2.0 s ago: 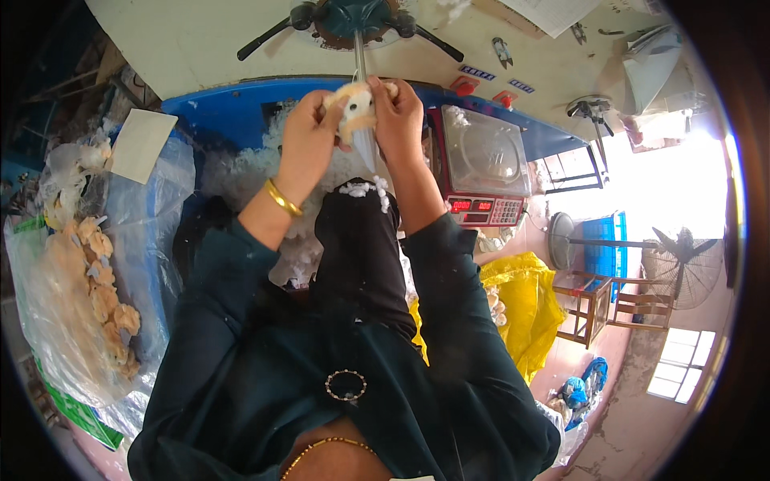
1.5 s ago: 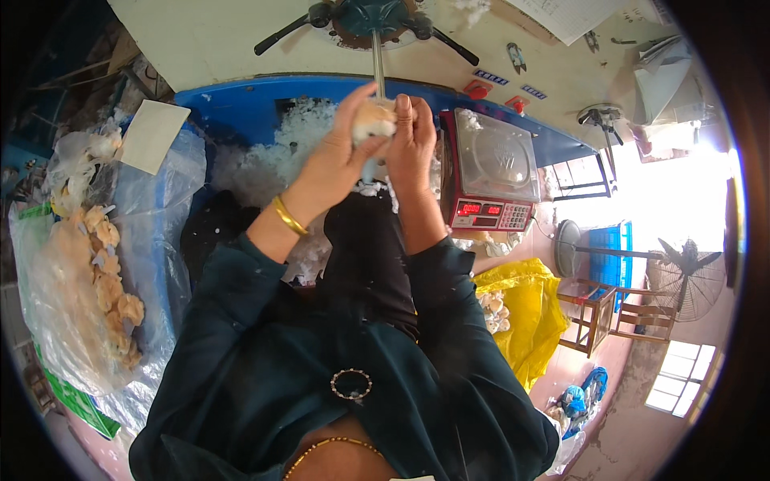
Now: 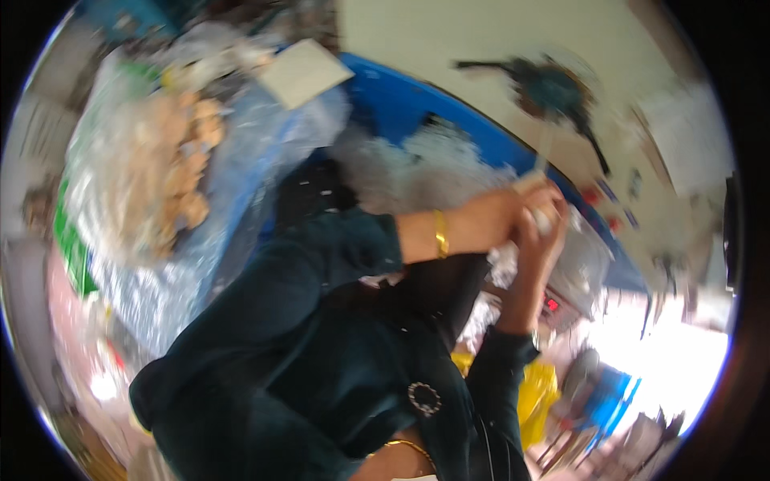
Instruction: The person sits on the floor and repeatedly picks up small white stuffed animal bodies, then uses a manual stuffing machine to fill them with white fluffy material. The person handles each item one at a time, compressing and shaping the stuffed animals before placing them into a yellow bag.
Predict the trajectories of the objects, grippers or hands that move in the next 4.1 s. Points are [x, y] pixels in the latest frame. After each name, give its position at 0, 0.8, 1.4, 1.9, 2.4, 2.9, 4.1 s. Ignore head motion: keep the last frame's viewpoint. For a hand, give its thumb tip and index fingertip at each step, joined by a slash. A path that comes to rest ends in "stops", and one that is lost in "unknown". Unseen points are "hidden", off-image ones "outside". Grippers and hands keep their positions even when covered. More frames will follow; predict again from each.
cream and tan plush toy: hidden [332, 132] [474, 228] [533, 155] [530, 183] [527, 191] [532, 175]
left hand: [517, 231]/[555, 197] [323, 134]/[329, 129] [469, 217]/[471, 218] [534, 139]/[532, 147] [534, 210]/[555, 178] [522, 213]/[547, 172] [537, 200]/[544, 156]
right hand: [518, 210]/[550, 189] [470, 254]/[473, 240] [477, 227]/[485, 215] [552, 143]/[545, 149] [545, 176]/[541, 186] [558, 179]/[539, 178] [554, 176]/[552, 166]

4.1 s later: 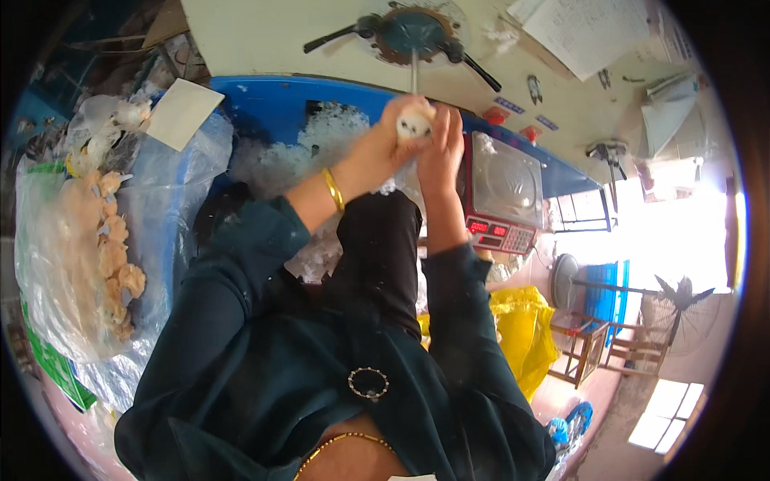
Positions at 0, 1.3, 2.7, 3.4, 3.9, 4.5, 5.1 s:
cream and tan plush toy: hidden [347, 178] [405, 138] [422, 134] [413, 144] hidden hidden
cream and tan plush toy: hidden hidden hidden [111, 182] [111, 182] [130, 174] [353, 190]
left hand: [425, 143]/[418, 99] [334, 173]/[348, 170] [408, 163]/[418, 115] [432, 163]/[433, 116] [404, 182]/[395, 120] [133, 181]/[131, 174] [331, 189]/[347, 173]
right hand: [435, 114]/[433, 106] [347, 169]/[358, 162] [434, 117]/[426, 116] [401, 140]/[431, 110] [403, 148]/[426, 120] [477, 262]/[483, 253] [365, 197]/[366, 191]

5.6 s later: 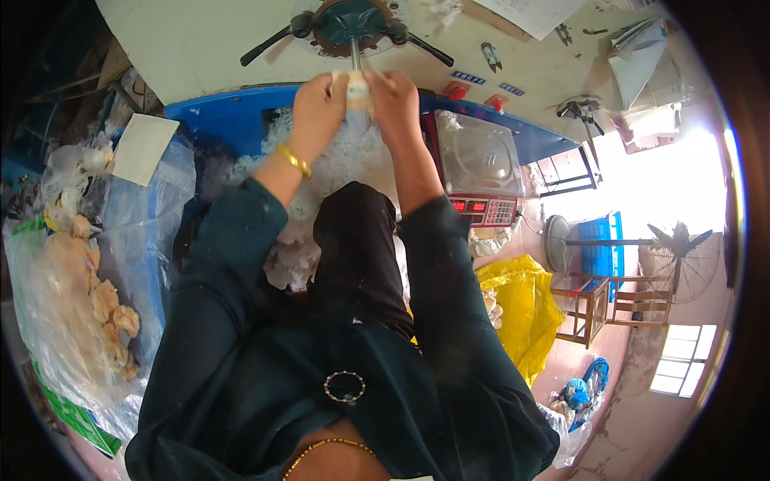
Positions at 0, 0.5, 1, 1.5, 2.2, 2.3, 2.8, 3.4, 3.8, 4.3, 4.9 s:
cream and tan plush toy: [356, 93] [364, 116] [346, 128] [360, 135] [386, 140] [377, 166] hidden hidden hidden hidden hidden
cream and tan plush toy: hidden hidden hidden hidden hidden [67, 245] [82, 220] [185, 199] [300, 193] [356, 83] [368, 115]
left hand: [345, 76]/[340, 93] [376, 132]/[368, 88] [354, 153]/[346, 98] [367, 159]/[371, 116] [355, 155]/[355, 106] [360, 183]/[356, 121] [95, 218]/[88, 223] [247, 195]/[238, 185] [300, 181]/[305, 174] [344, 71]/[353, 78] [384, 141]/[381, 94]
right hand: [364, 74]/[367, 82] [366, 97]/[373, 103] [368, 102]/[364, 105] [338, 145]/[372, 110] [341, 142]/[362, 103] [376, 169]/[397, 131] [486, 262]/[494, 250] [266, 219]/[256, 190] [327, 182]/[332, 169] [368, 69]/[365, 80] [382, 101]/[377, 108]

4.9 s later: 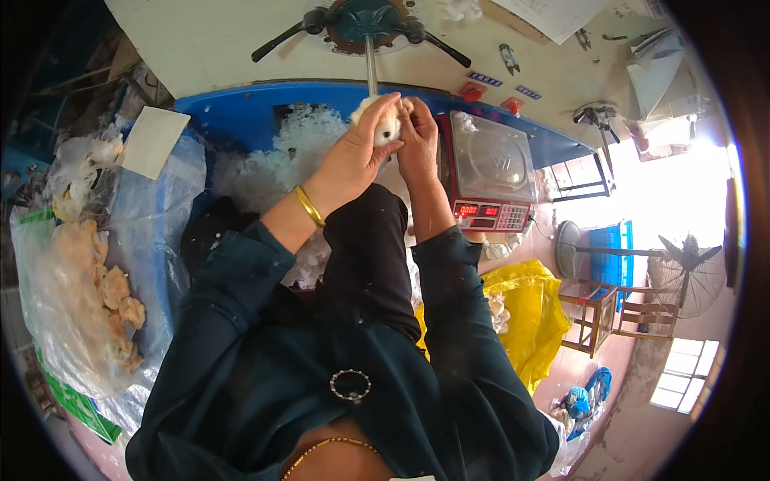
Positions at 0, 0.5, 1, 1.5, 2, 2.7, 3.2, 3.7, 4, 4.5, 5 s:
cream and tan plush toy: [381, 121] [389, 130] [366, 115] [364, 169] [478, 253] hidden hidden hidden hidden hidden hidden
cream and tan plush toy: hidden hidden hidden hidden [101, 246] [258, 201] [330, 197] [365, 177] [369, 85] [383, 125] [375, 133]
left hand: [398, 143]/[396, 95] [393, 160]/[394, 106] [379, 155]/[383, 108] [394, 185]/[402, 122] [120, 233]/[96, 236] [241, 216]/[242, 235] [323, 194]/[329, 182] [347, 154]/[358, 153] [359, 69]/[363, 73] [395, 145]/[391, 99] [384, 157]/[382, 106]
right hand: [398, 102]/[393, 109] [422, 107]/[393, 106] [348, 135]/[382, 90] [392, 162]/[414, 124] [480, 262]/[490, 247] [281, 198]/[277, 194] [342, 196]/[345, 180] [382, 156]/[379, 156] [381, 64]/[378, 72] [397, 104]/[395, 105] [408, 110]/[391, 104]

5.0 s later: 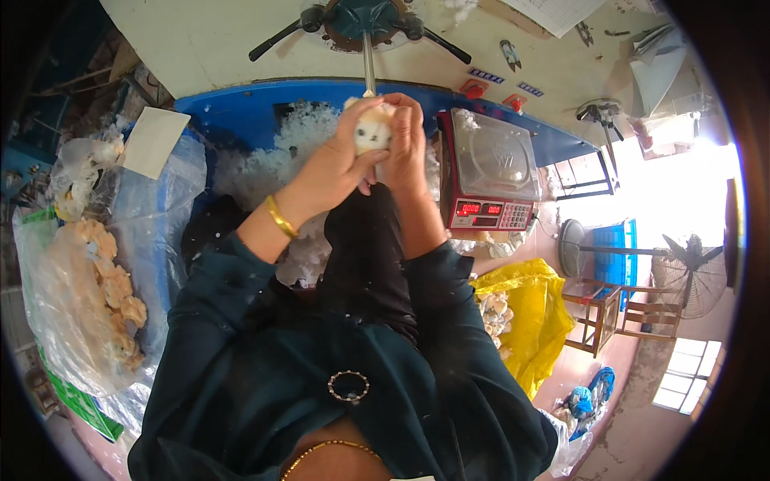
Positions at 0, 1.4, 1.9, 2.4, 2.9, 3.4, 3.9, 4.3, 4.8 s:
cream and tan plush toy: [372, 130] [481, 187] hidden hidden hidden hidden hidden hidden hidden
cream and tan plush toy: hidden hidden [107, 267] [259, 182] [338, 193] [365, 81] [385, 124] [373, 134] [380, 99]
left hand: [381, 154]/[378, 102] [184, 199]/[174, 189] [116, 255]/[106, 258] [244, 192]/[237, 189] [334, 188]/[344, 175] [351, 73]/[356, 76] [391, 145]/[394, 101] [376, 154]/[376, 101] [392, 134]/[389, 86]
right hand: [404, 106]/[388, 100] [474, 222]/[493, 202] [430, 215]/[432, 192] [266, 208]/[274, 182] [353, 176]/[358, 171] [380, 65]/[375, 79] [402, 105]/[401, 104] [403, 109]/[386, 109] [364, 112]/[393, 81]

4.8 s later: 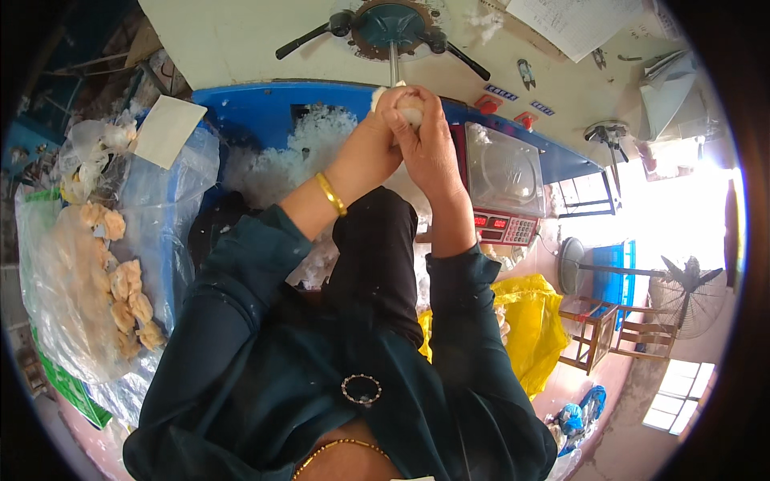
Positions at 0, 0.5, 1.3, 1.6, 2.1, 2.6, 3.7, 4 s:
cream and tan plush toy: [403, 109] [415, 151] hidden hidden hidden hidden hidden hidden
cream and tan plush toy: hidden [119, 285] [149, 219] [277, 210] [385, 113] [396, 121] [393, 121] [391, 133]
left hand: [412, 144]/[413, 97] [398, 194]/[399, 130] [150, 228]/[143, 224] [285, 188]/[287, 173] [379, 92]/[382, 99] [404, 138]/[401, 98] [397, 150]/[410, 104] [393, 155]/[408, 119]
right hand: [387, 120]/[417, 92] [411, 159]/[430, 126] [416, 223]/[417, 208] [301, 188]/[312, 172] [407, 88]/[401, 100] [410, 99]/[407, 106] [377, 129]/[411, 96] [372, 144]/[406, 106]

